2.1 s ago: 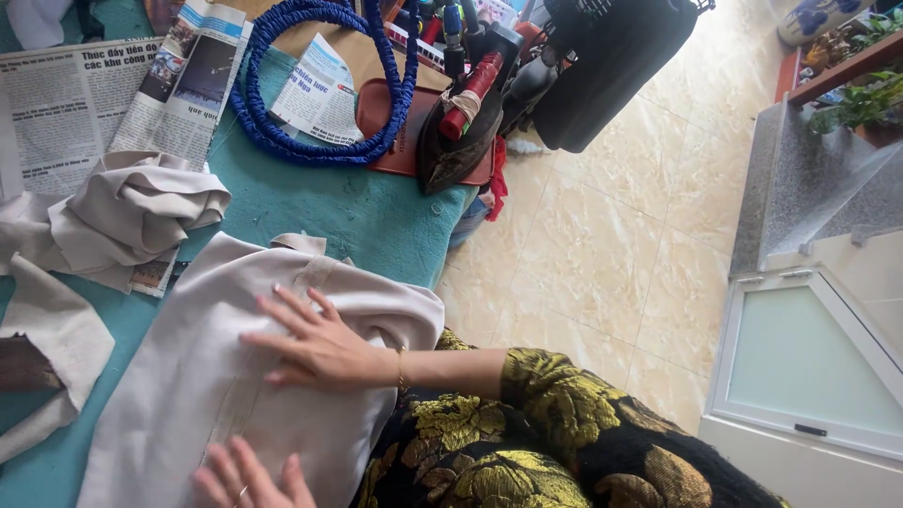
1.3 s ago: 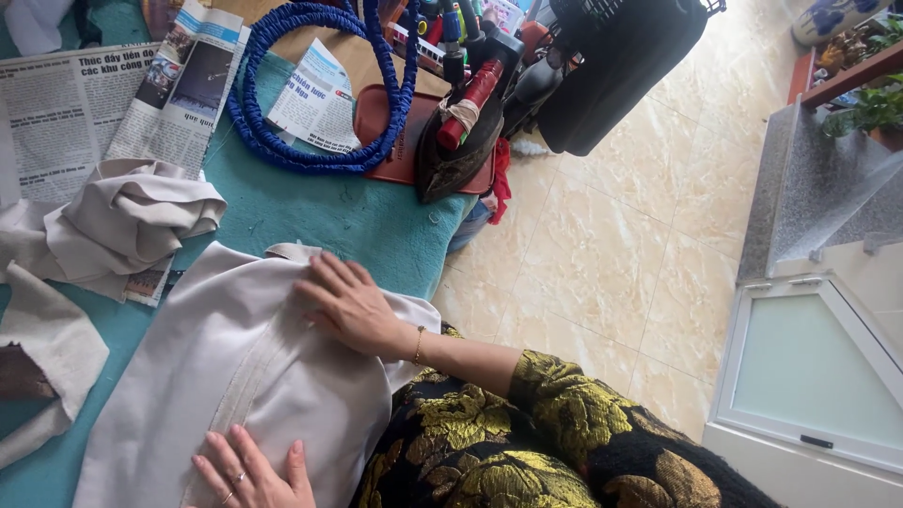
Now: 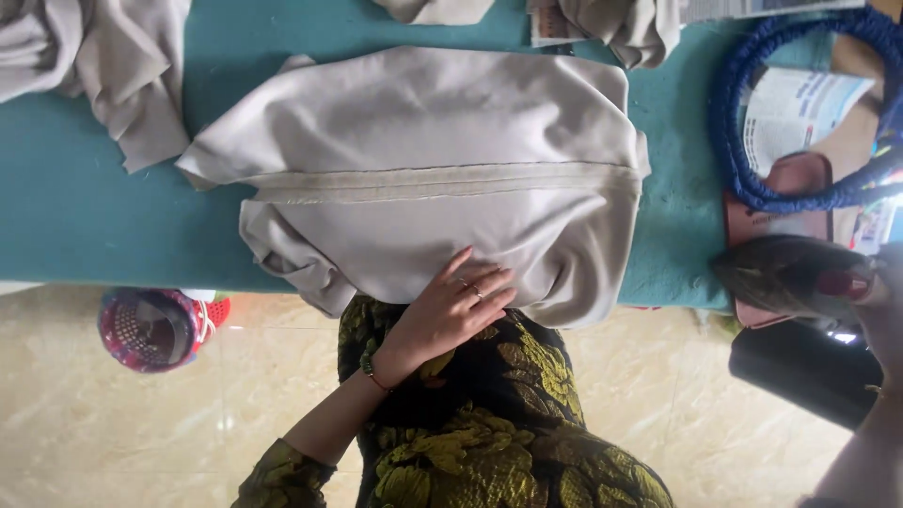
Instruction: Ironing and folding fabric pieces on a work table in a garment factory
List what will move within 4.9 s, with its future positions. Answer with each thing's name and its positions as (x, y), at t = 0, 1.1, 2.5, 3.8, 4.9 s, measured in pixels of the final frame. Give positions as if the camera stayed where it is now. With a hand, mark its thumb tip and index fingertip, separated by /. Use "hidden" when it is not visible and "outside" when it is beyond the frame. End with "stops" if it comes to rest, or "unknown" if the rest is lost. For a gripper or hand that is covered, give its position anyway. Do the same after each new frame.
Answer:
light grey garment with centre seam: (430, 181) (390, 163) (415, 193) (513, 200) (513, 203)
steam iron with red handle: (811, 279) (447, 192) (788, 277) (771, 295) (771, 295)
left hand: (500, 303)/(514, 285) (482, 329)/(491, 326) (433, 269)/(414, 233) (478, 270)/(488, 253) (468, 275)/(460, 224)
right hand: (862, 279)/(873, 261) (447, 212)/(481, 166) (781, 278)/(838, 233) (604, 182)/(609, 158) (471, 279)/(480, 219)

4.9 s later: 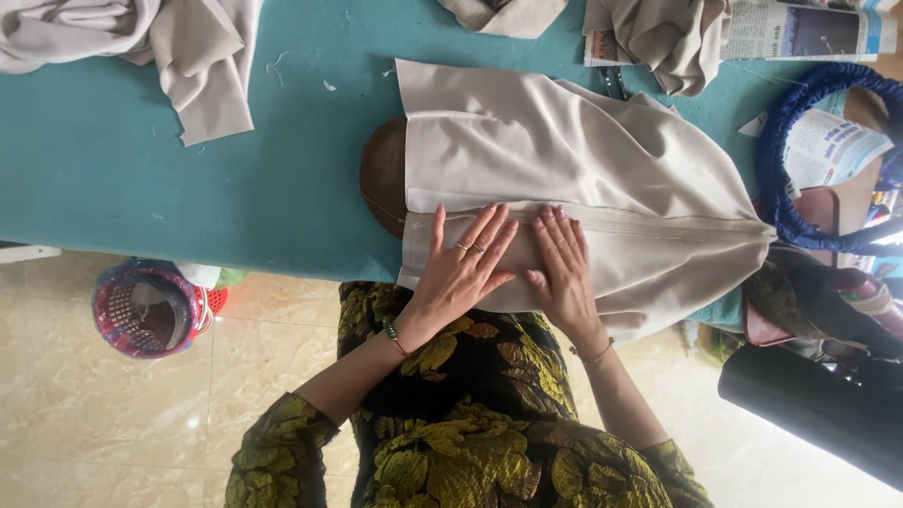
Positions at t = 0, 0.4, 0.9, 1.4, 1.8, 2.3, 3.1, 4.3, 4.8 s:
left hand: (517, 271)/(519, 221) (502, 269)/(498, 220) (448, 204)/(442, 187) (440, 212)/(435, 197) (427, 206)/(423, 203) (489, 252)/(486, 204) (483, 253)/(471, 197) (416, 217)/(414, 205) (414, 214)/(414, 205)
right hand: (524, 274)/(535, 217) (523, 275)/(524, 229) (512, 257)/(514, 215) (512, 256)/(515, 218) (512, 259)/(514, 219) (501, 262)/(506, 214) (511, 201)/(510, 141) (492, 244)/(497, 185) (464, 277)/(471, 215)

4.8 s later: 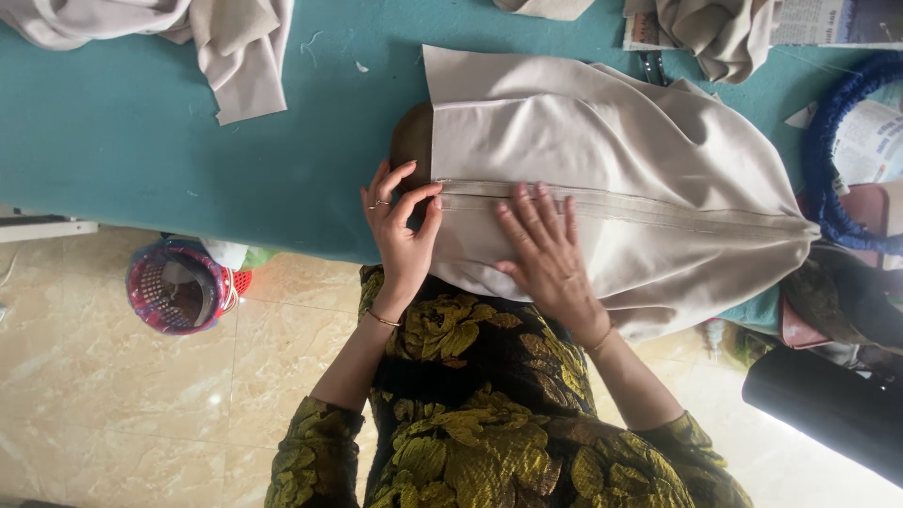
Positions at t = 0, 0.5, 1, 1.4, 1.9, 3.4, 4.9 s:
light grey garment with centre seam: (604, 195) (608, 194) (615, 189) (623, 189) (630, 189) (511, 165) (536, 167)
steam iron with red handle: (854, 299) (854, 299) (854, 299) (854, 299) (872, 297) (510, 216) (531, 228)
left hand: (439, 199)/(441, 189) (443, 195)/(440, 188) (440, 192)/(437, 191) (436, 194)/(435, 192) (437, 194)/(437, 194) (420, 194)/(418, 191) (423, 161)/(415, 153)
right hand: (487, 264)/(497, 202) (477, 265)/(486, 204) (530, 258)/(547, 203) (533, 268)/(547, 215) (850, 273)/outside (508, 227)/(554, 192) (529, 243)/(565, 203)

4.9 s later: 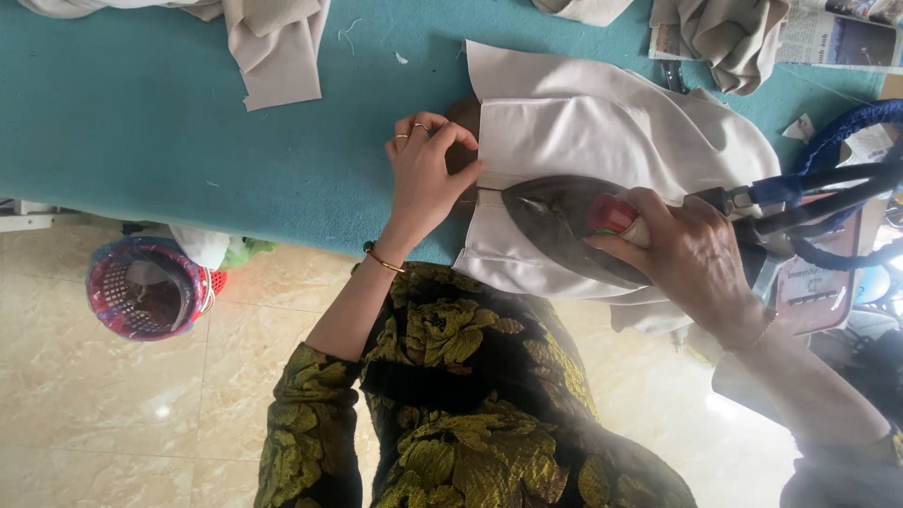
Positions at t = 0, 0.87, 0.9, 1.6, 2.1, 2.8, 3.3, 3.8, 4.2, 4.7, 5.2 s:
light grey garment with centre seam: (607, 169) (612, 178) (611, 178) (603, 170) (607, 170) (612, 169) (633, 180) (641, 189) (631, 187) (628, 175) (625, 186)
steam iron with red handle: (607, 229) (649, 243) (644, 243) (569, 221) (614, 228) (560, 221) (657, 285) (718, 289) (707, 247) (664, 218) (732, 257)
left hand: (475, 160)/(470, 152) (478, 184)/(449, 173) (478, 184)/(449, 172) (395, 198)/(392, 190) (459, 197)/(479, 179) (395, 199)/(399, 177) (498, 205)/(473, 186) (497, 173)/(487, 172) (534, 227)/(535, 184) (510, 216)/(504, 178) (379, 182)/(349, 164)
right hand: (595, 244)/(633, 205) (638, 262)/(677, 227) (635, 261)/(672, 227) (564, 234)/(596, 197) (602, 239)/(645, 206) (538, 234)/(576, 209) (645, 309)/(677, 275) (693, 304)/(727, 273) (677, 258)/(708, 233) (622, 234)/(659, 202) (714, 265)/(735, 247)

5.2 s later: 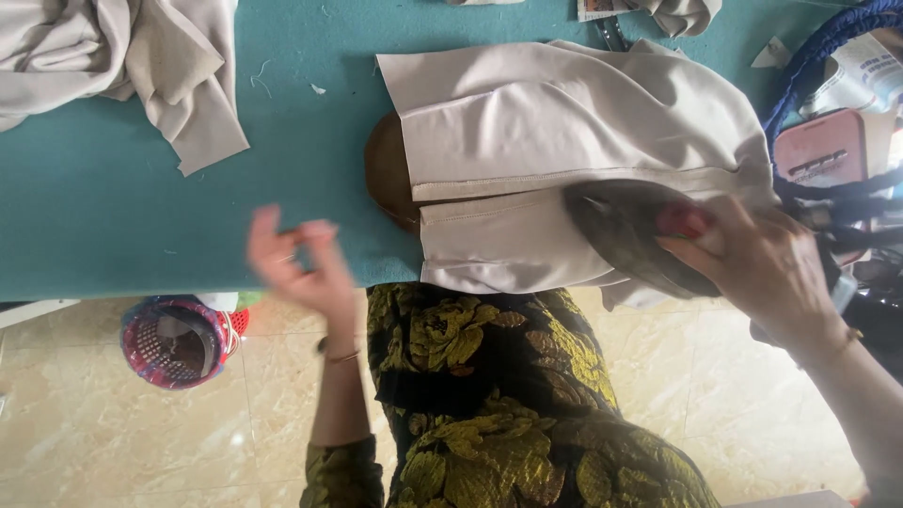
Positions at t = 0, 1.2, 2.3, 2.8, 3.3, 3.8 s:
steam iron with red handle: (674, 236) (534, 234) (896, 279) (874, 222) (851, 233) (851, 233)
left hand: (305, 228)/(265, 221) (356, 239)/(329, 218) (383, 221)/(366, 202) (432, 246)/(390, 230) (428, 220)/(396, 216) (422, 205)/(388, 197)
right hand: (673, 239)/(695, 214) (541, 235)/(562, 188) outside (898, 198)/(891, 197) (752, 188)/(785, 161) (486, 242)/(485, 209)

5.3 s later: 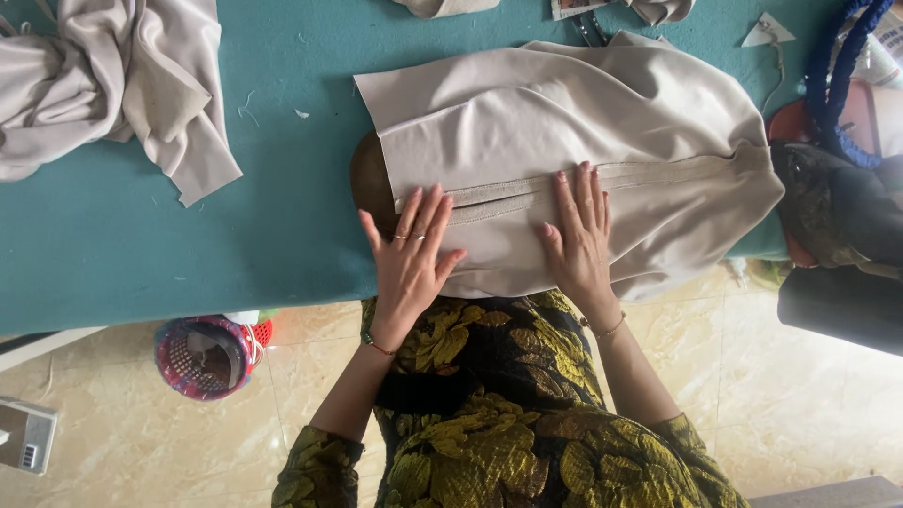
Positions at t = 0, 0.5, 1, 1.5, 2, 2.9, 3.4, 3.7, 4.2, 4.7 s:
light grey garment with centre seam: (564, 169) (569, 166) (569, 171) (564, 170) (565, 172) (558, 170) (545, 164) (547, 161) (571, 168) (576, 170)
left hand: (467, 251)/(448, 197) (502, 249)/(482, 196) (391, 238)/(356, 203) (419, 273)/(407, 267) (427, 292)/(414, 279) (377, 137)/(369, 137) (391, 132)/(372, 101) (459, 194)/(447, 181) (494, 257)/(485, 217) (476, 232)/(471, 195)
right hand: (543, 227)/(565, 175) (592, 225)/(614, 177) (688, 218)/(724, 189) (668, 216)/(691, 198) (666, 215)/(686, 195) (584, 159)/(590, 171) (589, 90)/(610, 66) (497, 264)/(513, 232) (506, 302)/(583, 266) (535, 292)/(562, 220)

